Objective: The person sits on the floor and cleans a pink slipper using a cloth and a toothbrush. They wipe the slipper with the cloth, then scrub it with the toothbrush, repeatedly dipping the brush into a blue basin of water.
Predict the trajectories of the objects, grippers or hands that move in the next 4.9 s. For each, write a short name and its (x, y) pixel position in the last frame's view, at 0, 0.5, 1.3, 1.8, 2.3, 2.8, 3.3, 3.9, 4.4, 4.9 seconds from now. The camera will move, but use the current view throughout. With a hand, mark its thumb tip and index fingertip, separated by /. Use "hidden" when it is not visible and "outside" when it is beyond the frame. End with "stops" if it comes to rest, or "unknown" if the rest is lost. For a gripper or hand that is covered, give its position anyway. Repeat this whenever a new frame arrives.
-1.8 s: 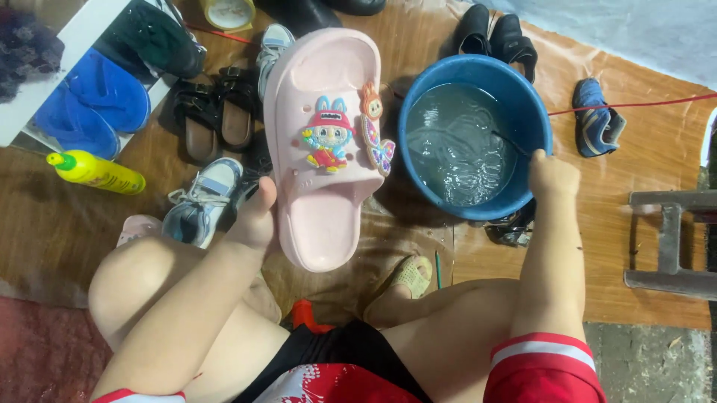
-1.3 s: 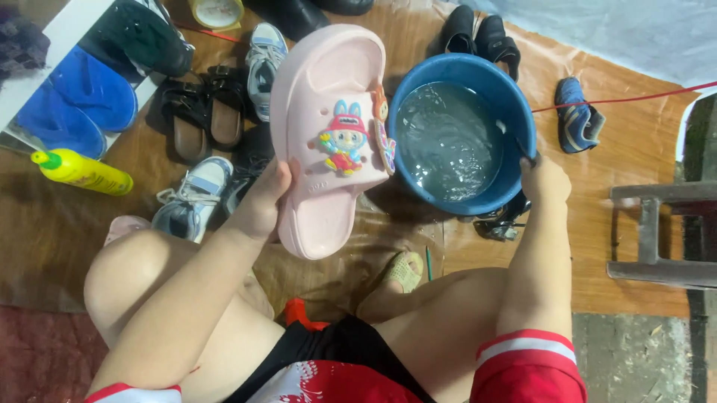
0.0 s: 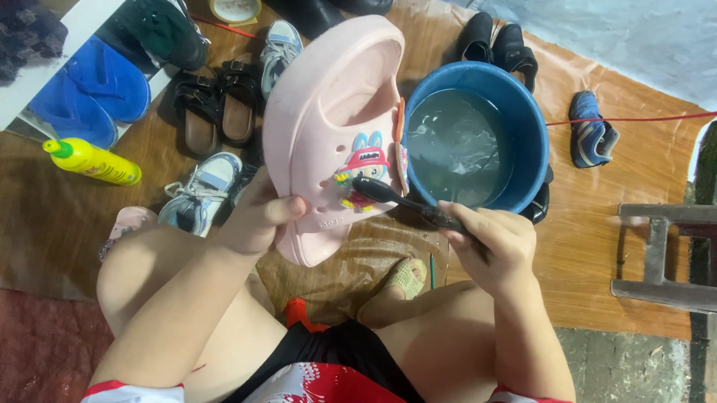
pink slipper with cartoon charms: (334, 143) (331, 140) (331, 141) (329, 146) (319, 137) (322, 137) (330, 148) (337, 153) (337, 152) (345, 158)
black toothbrush: (423, 210) (411, 205) (414, 186) (414, 184) (405, 196) (409, 217) (403, 208) (419, 202) (423, 191) (439, 180)
left hand: (318, 206)/(334, 148) (318, 190)/(334, 143) (317, 171)/(335, 135) (314, 170)/(336, 133) (307, 155)/(323, 119) (309, 166)/(326, 128) (313, 185)/(332, 144) (320, 202)/(340, 160) (320, 198)/(338, 159) (332, 208)/(347, 168)
right hand: (447, 232)/(443, 211) (435, 224)/(430, 204) (432, 205)/(430, 186) (433, 214)/(431, 193) (432, 212)/(428, 194) (439, 226)/(435, 207) (435, 225)/(427, 205) (436, 226)/(431, 205) (442, 218)/(438, 197) (456, 208)/(455, 189)

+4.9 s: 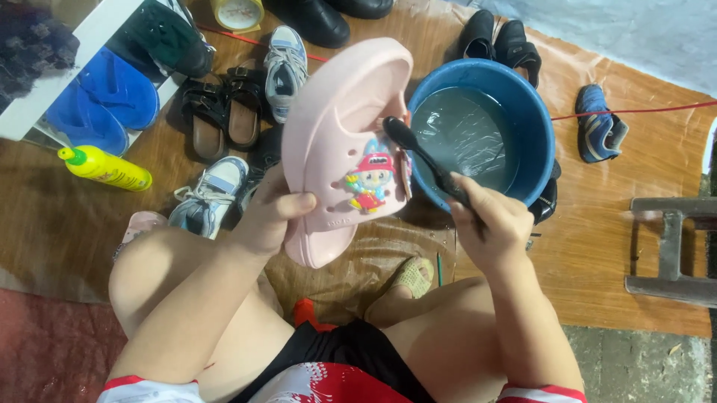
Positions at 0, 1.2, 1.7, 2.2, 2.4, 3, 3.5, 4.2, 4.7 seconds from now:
pink slipper with cartoon charms: (343, 153) (334, 150) (340, 154) (329, 141) (329, 144) (337, 151) (341, 153) (323, 154) (320, 168)
black toothbrush: (439, 175) (412, 219) (438, 197) (405, 214) (411, 221) (420, 227) (441, 210) (437, 232) (412, 225)
left hand: (331, 202)/(345, 163) (313, 196)/(332, 170) (313, 204)/(331, 171) (309, 181)/(333, 149) (308, 185)/(333, 156) (313, 207)/(332, 165) (311, 205)/(329, 166) (271, 173)/(321, 152) (262, 174)/(316, 164)
right hand: (457, 202)/(455, 183) (443, 230)/(433, 210) (455, 225)/(453, 195) (437, 229)/(431, 207) (442, 234)/(435, 211) (447, 242)/(438, 214) (462, 236)/(459, 206) (455, 243)/(446, 218) (438, 237)/(428, 215)

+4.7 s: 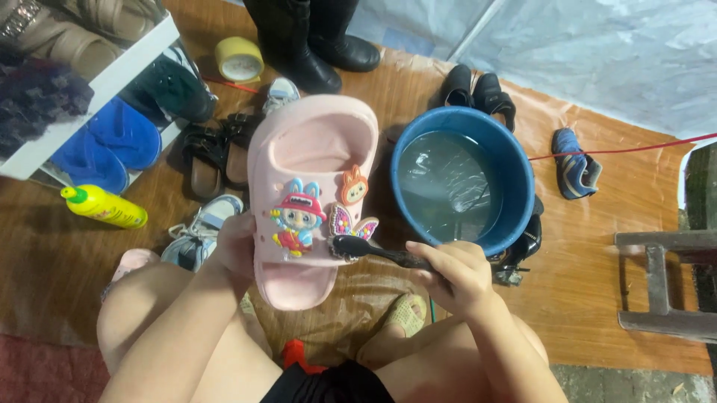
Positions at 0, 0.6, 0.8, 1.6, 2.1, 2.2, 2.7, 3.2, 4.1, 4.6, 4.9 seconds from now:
pink slipper with cartoon charms: (310, 204) (316, 199) (309, 191) (303, 189) (301, 192) (283, 177) (268, 174) (272, 180) (298, 198) (310, 211) (298, 199)
black toothbrush: (398, 257) (406, 221) (398, 219) (390, 218) (388, 221) (382, 226) (377, 234) (379, 228) (393, 206) (392, 202) (385, 214)
left hand: (258, 209)/(307, 201) (276, 203)/(316, 186) (270, 194)/(306, 178) (268, 203)/(304, 175) (264, 208)/(304, 176) (248, 199)/(287, 164) (231, 200)/(282, 163) (234, 200)/(280, 167) (261, 215)/(301, 184) (279, 232)/(310, 191) (268, 219)/(304, 175)
right hand: (422, 268)/(413, 248) (424, 243)/(421, 225) (417, 245)/(414, 225) (406, 245)/(404, 227) (404, 249)/(400, 231) (400, 254)/(397, 234) (398, 259)/(396, 239) (388, 259)/(385, 246) (400, 244)/(390, 234) (401, 242)/(390, 231) (394, 248)/(384, 236)

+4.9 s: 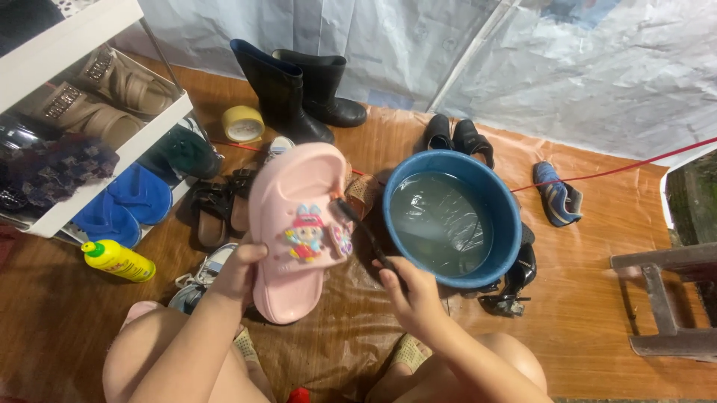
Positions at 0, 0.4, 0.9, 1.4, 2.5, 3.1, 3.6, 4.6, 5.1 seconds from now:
pink slipper with cartoon charms: (296, 232) (315, 243) (324, 259) (295, 237) (287, 209) (274, 212) (284, 221) (290, 213) (294, 204)
black toothbrush: (374, 243) (381, 232) (391, 241) (426, 215) (361, 228) (350, 247) (358, 226) (363, 223) (351, 245)
left hand: (270, 250)/(300, 212) (289, 259)/(312, 228) (298, 274)/(319, 262) (258, 251)/(291, 225) (282, 207)/(285, 194) (265, 199)/(267, 196) (280, 197)/(274, 195) (297, 206)/(289, 190) (296, 244)/(294, 202)
right hand: (385, 273)/(376, 264) (397, 257)/(391, 247) (414, 251)/(412, 238) (444, 230)/(442, 220) (372, 253)/(376, 240) (366, 267)/(367, 254) (380, 244)/(379, 232) (372, 236)/(377, 229) (359, 249)/(352, 269)

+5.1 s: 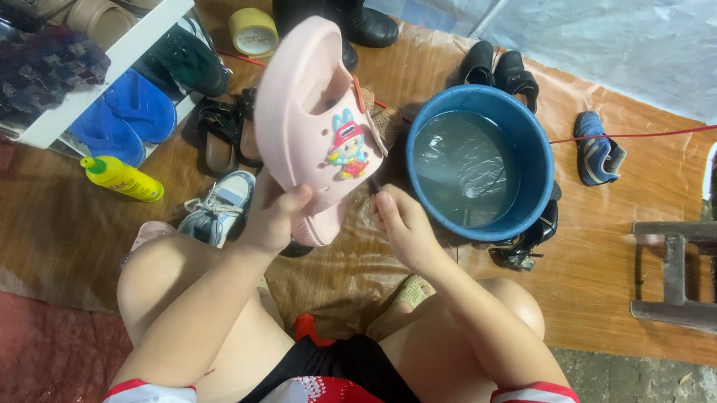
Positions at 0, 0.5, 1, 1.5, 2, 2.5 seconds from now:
pink slipper with cartoon charms: (316, 134) (347, 159) (295, 125) (245, 110) (237, 106) (217, 100)
black toothbrush: (374, 187) (383, 171) (340, 203) (349, 208) (330, 244) hidden
left hand: (317, 184)/(316, 132) (327, 217)/(344, 164) (265, 137)/(296, 115) (199, 113)/(232, 85) (191, 107)/(218, 82) (192, 112)/(206, 89)
right hand: (384, 193)/(373, 213) (400, 212)/(383, 239) (363, 218)/(363, 251) (367, 221)/(370, 252) (354, 249)/(358, 280) (402, 198)/(393, 223)

